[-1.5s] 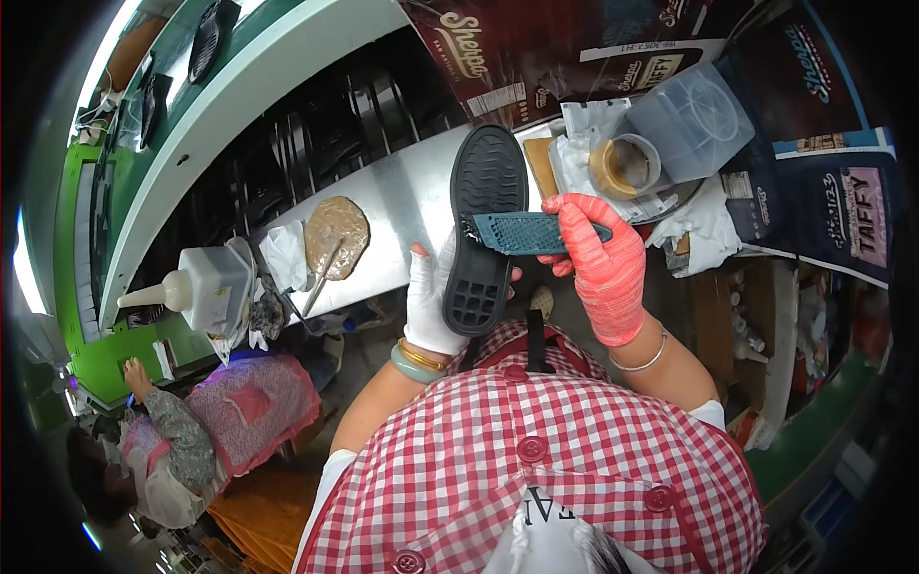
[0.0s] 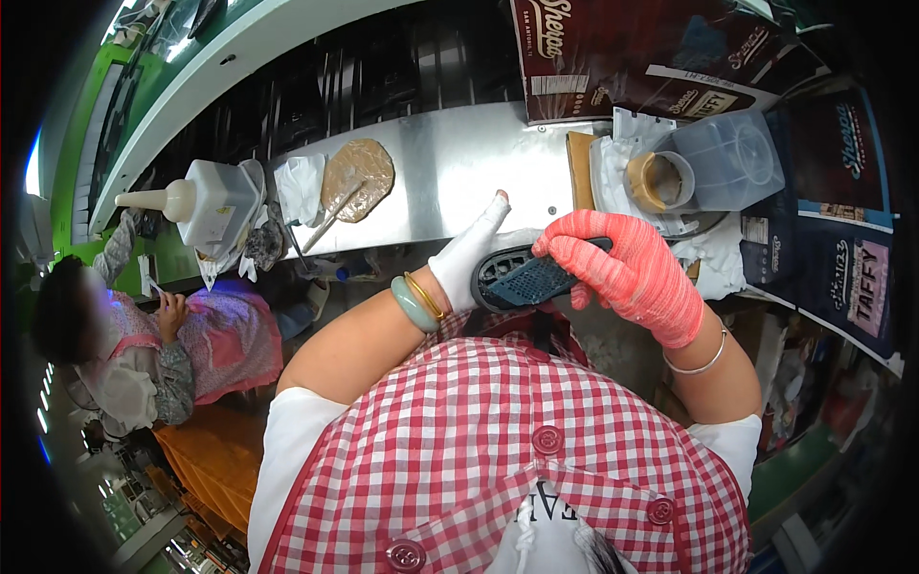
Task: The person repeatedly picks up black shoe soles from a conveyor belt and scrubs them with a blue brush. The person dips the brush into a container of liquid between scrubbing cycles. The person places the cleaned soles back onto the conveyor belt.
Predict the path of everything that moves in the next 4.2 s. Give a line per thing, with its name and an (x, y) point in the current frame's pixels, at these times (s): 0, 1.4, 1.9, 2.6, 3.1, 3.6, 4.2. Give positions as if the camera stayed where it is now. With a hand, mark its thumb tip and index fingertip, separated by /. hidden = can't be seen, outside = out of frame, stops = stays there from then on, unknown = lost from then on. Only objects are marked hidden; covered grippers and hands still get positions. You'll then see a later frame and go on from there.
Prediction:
blue scrubbing brush: (543, 274) (687, 209) (678, 196) (576, 221) (584, 214) (633, 180) (597, 229)
black shoe sole: (534, 276) (461, 172) (486, 227) (524, 172) (535, 176) (551, 192) (545, 189)
left hand: (498, 188)/(562, 236) (422, 205)/(454, 172) (446, 224)/(489, 232) (468, 184)/(528, 179) (478, 198)/(541, 184) (493, 237)/(555, 222) (485, 215)/(548, 208)
right hand: (557, 246)/(542, 253) (711, 212)/(702, 205) (693, 189)/(689, 185) (624, 209)/(600, 197) (628, 209)/(610, 192) (680, 178)/(656, 162) (641, 215)/(615, 209)

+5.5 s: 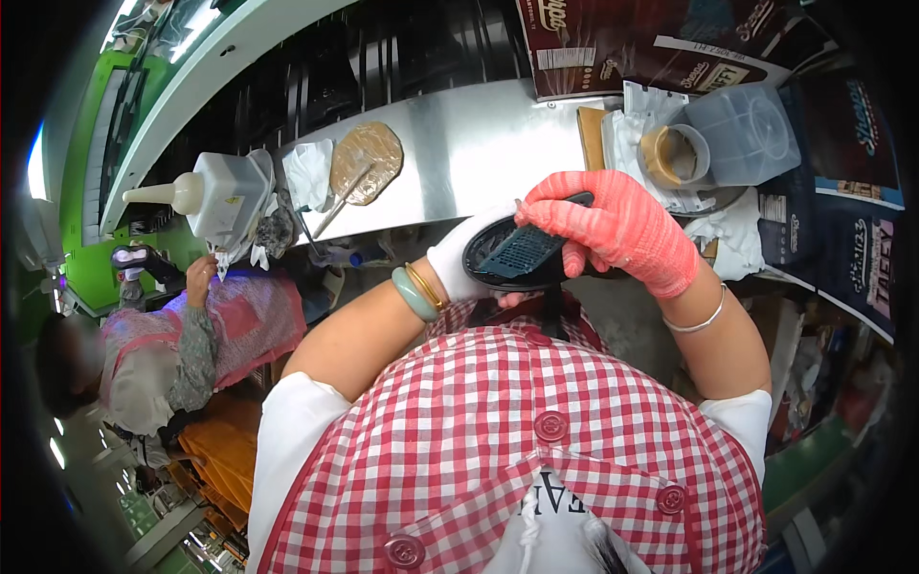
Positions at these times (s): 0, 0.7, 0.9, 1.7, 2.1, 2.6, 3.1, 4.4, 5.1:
blue scrubbing brush: (530, 245) (549, 252) (562, 254) (550, 258) (672, 167) (633, 147) (594, 172) (682, 201) (695, 161)
black shoe sole: (540, 250) (519, 269) (514, 269) (524, 253) (490, 203) (151, 53) (186, 27) stops
black shoe sole: hidden hidden hidden hidden hidden (91, 134) (91, 134) (130, 52) (490, 178)
left hand: (519, 206)/(553, 224) (499, 204)/(521, 234) (486, 203)/(503, 225) (504, 202)/(529, 243) (434, 191)/(486, 203) (133, 100)/(157, 62) (139, 69)/(143, 76) (140, 48)/(148, 43) (446, 213)/(473, 179)
right hand: (540, 211)/(533, 219) (550, 227)/(541, 235) (564, 228)/(556, 237) (578, 312)/(572, 280) (721, 218)/(714, 185) (667, 187)/(668, 163) (611, 213)/(621, 196) (702, 219)/(701, 212) (706, 156)/(707, 155)

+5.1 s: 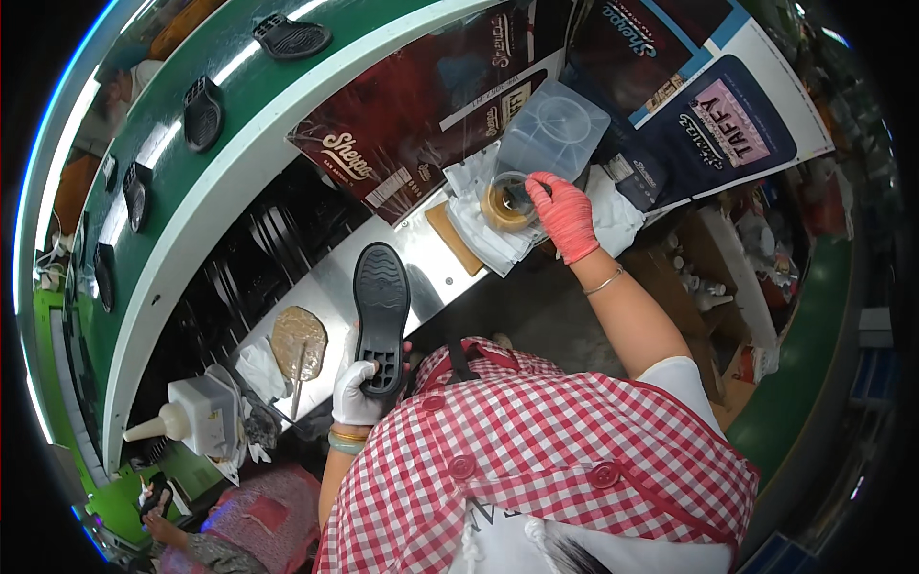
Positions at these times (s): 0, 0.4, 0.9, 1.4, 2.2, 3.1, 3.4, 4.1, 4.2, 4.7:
blue scrubbing brush: (526, 194) (528, 201) (529, 210) (428, 290) (430, 341) (416, 367) (405, 379) (470, 312) (493, 247) (528, 203)
black shoe sole: (381, 319) (417, 312) (410, 311) (395, 305) (387, 297) (443, 351) (457, 356) (434, 341) (395, 318) (400, 339)
left hand: (366, 359)/(373, 322) (395, 334)/(404, 305) (385, 331)/(397, 304) (340, 342)/(383, 304) (335, 335)/(375, 287) (369, 317)/(438, 308) (389, 322)/(444, 334) (380, 324)/(422, 327) (355, 327)/(385, 310) (370, 361)/(406, 347)
right hand: (530, 184)/(533, 179) (536, 191)/(537, 188) (551, 191)/(546, 193) (452, 258)/(438, 260) (441, 319)/(432, 319) (407, 336)/(412, 348) (388, 359)/(394, 358) (481, 277)/(478, 286) (523, 208)/(510, 217) (538, 191)/(535, 188)

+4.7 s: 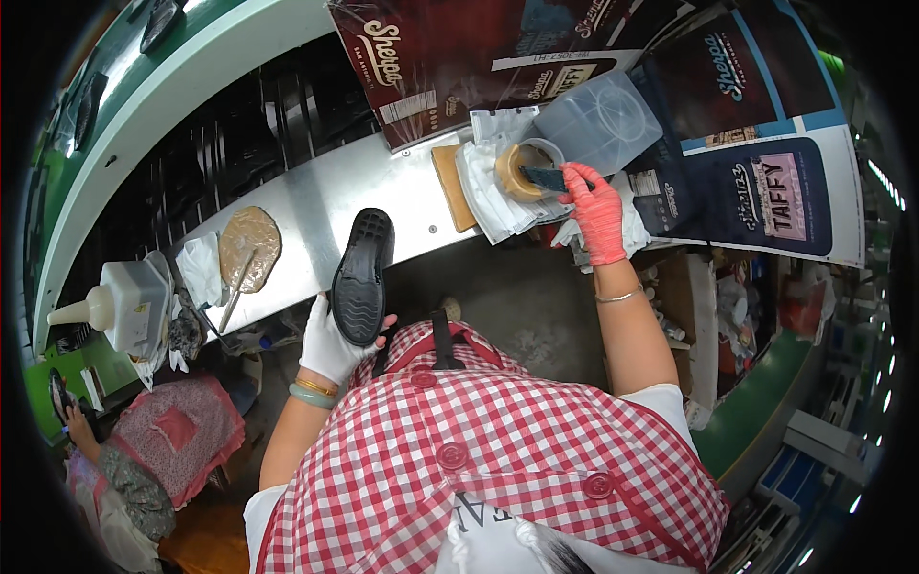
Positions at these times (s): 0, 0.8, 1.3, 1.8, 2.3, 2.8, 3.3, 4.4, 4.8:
blue scrubbing brush: (550, 179) (422, 246) (444, 206) (433, 235) (416, 294) (395, 316) (385, 321) (442, 285) (420, 304)
black shoe sole: (362, 276) (375, 216) (379, 228) (376, 231) (377, 228) (404, 252) (418, 307) (404, 304) (399, 298)
left hand: (322, 291)/(366, 287) (328, 268)/(388, 234) (343, 303)/(391, 255) (336, 305)/(389, 259) (317, 275)/(380, 250) (328, 261)/(390, 255) (363, 273)/(404, 275) (347, 264)/(387, 280) (344, 260)/(378, 283)
right hand: (567, 171)/(563, 167) (466, 220)/(443, 213) (496, 181)/(472, 171) (477, 198)/(453, 204) (447, 261)/(430, 267) (406, 287)/(398, 288) (378, 294)/(379, 295) (471, 282)/(459, 270) (470, 338)/(453, 313)

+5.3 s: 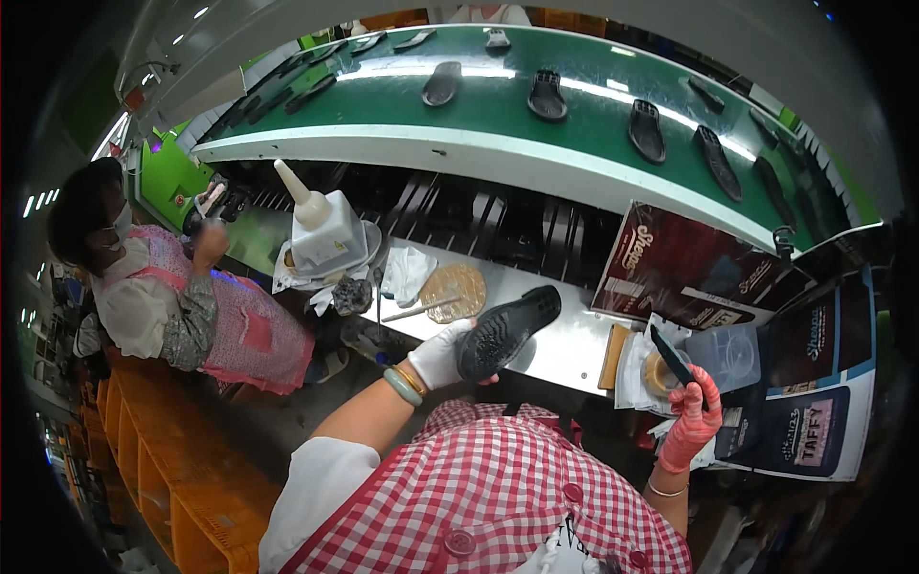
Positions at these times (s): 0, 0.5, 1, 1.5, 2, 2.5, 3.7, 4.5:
blue scrubbing brush: (673, 359) (656, 368) (677, 415) (697, 392) (688, 382) (679, 372) (692, 379) (680, 384)
black shoe sole: (508, 331) (352, 72) (397, 95) stops
left hand: (471, 318)/(504, 330) (319, 94)/(356, 86) (520, 350)/(532, 333) (521, 359)/(534, 340) stops
right hand: (695, 385)/(696, 370) (673, 389)/(675, 381) (693, 430)/(695, 425) (710, 396)/(714, 393) (694, 382)/(701, 380) (687, 372)/(693, 371) (705, 377)/(710, 374) (693, 372)/(699, 374)

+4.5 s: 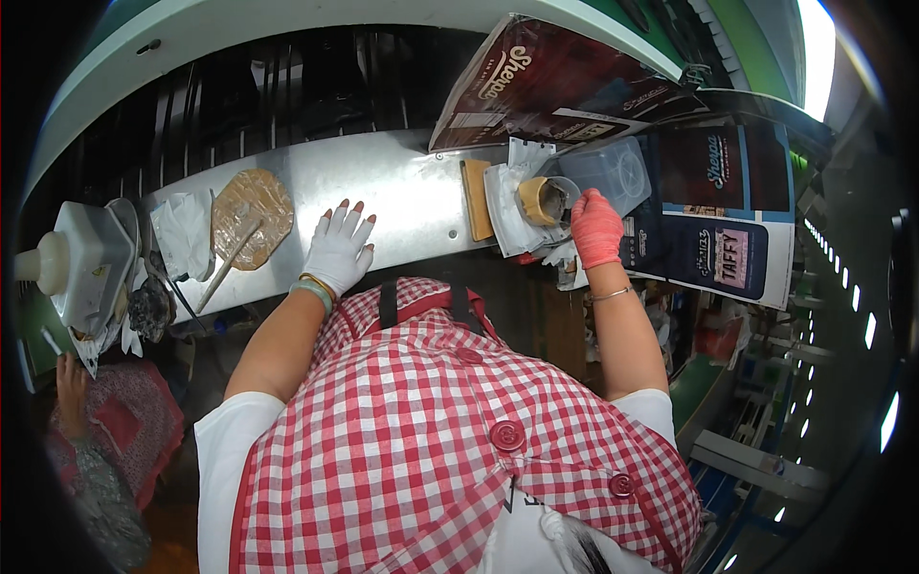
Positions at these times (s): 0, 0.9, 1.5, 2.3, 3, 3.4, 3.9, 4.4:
blue scrubbing brush: (569, 212) (556, 200) (578, 208) (572, 204) (562, 198) (574, 195) (558, 195) (554, 198)
right hand: (581, 198)/(587, 198) (566, 201)/(567, 188) (597, 201)/(598, 195) (585, 186)/(593, 189) (573, 194)/(576, 189) (583, 201)/(588, 192) (564, 204)/(570, 194) (559, 208)/(563, 196)

